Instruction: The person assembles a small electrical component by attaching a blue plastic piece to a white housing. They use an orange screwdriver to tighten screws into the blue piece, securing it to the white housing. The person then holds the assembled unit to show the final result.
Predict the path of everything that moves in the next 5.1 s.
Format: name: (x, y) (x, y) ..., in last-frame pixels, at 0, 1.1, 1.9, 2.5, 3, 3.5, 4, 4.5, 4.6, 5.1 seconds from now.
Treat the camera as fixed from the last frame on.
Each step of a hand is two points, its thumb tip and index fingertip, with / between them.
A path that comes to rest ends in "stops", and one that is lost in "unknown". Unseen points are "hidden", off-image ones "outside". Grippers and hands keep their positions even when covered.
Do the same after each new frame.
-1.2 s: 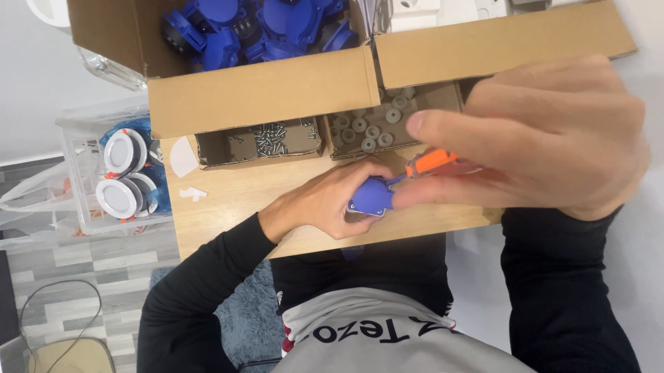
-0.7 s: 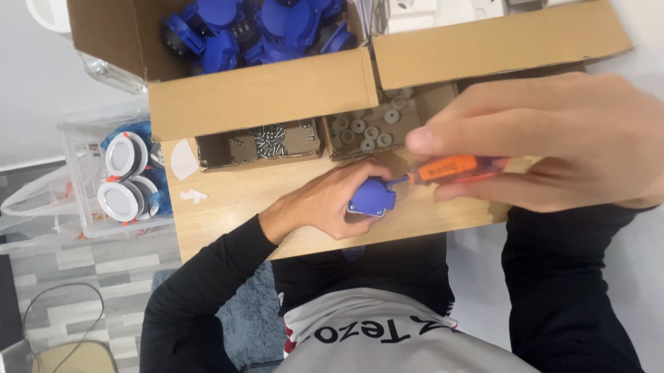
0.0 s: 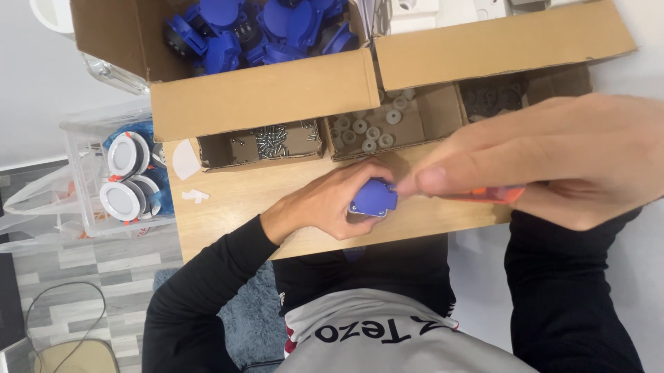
white socket housing with blue cover: (373, 199) (377, 203) (403, 154) (393, 127) (398, 148) (385, 155) (350, 149) (371, 141) (357, 143) (384, 114)
orange screwdriver: (467, 193) (581, 164) outside (530, 141) (528, 155) (541, 172) (514, 180) (512, 155) (515, 169) (523, 141)
left hand: (379, 220)/(390, 182) (393, 222)/(386, 185) (405, 201)/(408, 123) (389, 248)/(359, 16) (380, 192)/(405, 165) (365, 198)/(378, 163) (371, 218)/(348, 70) (387, 238)/(309, 13) (376, 221)/(312, 10) (388, 247)/(317, 13)
right hand: (486, 174)/(425, 175) (615, 187)/(601, 143) outside (415, 178)/(464, 48) (423, 212)/(459, 22) (480, 271)/(461, 12) (404, 205)/(456, 69) (395, 199)/(437, 60) (385, 194)/(428, 83) (409, 176)/(463, 40)

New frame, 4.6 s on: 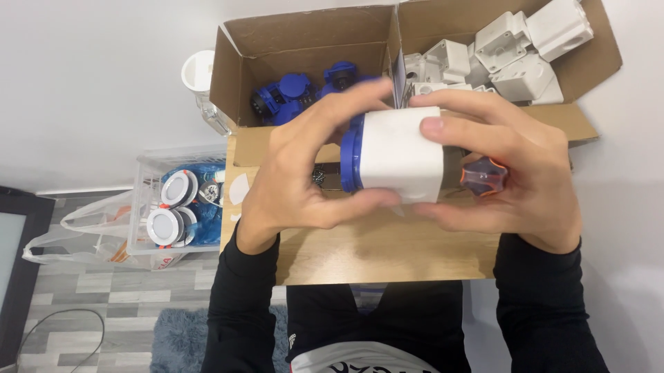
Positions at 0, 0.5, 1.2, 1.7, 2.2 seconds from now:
white socket housing with blue cover: (392, 154) (407, 148) (405, 145) (398, 142) (394, 151)
orange screwdriver: (483, 177) (491, 167) (483, 161) (479, 173) (478, 176)
left hand: (401, 199)/(381, 87) (406, 225)/(384, 87) (398, 184)/(395, 119) (393, 185)/(391, 122) (400, 221)/(378, 92)
right hand: (405, 199)/(432, 125) (421, 191)/(453, 110) (418, 186)/(444, 98) (430, 192)/(456, 102) (416, 192)/(452, 113)

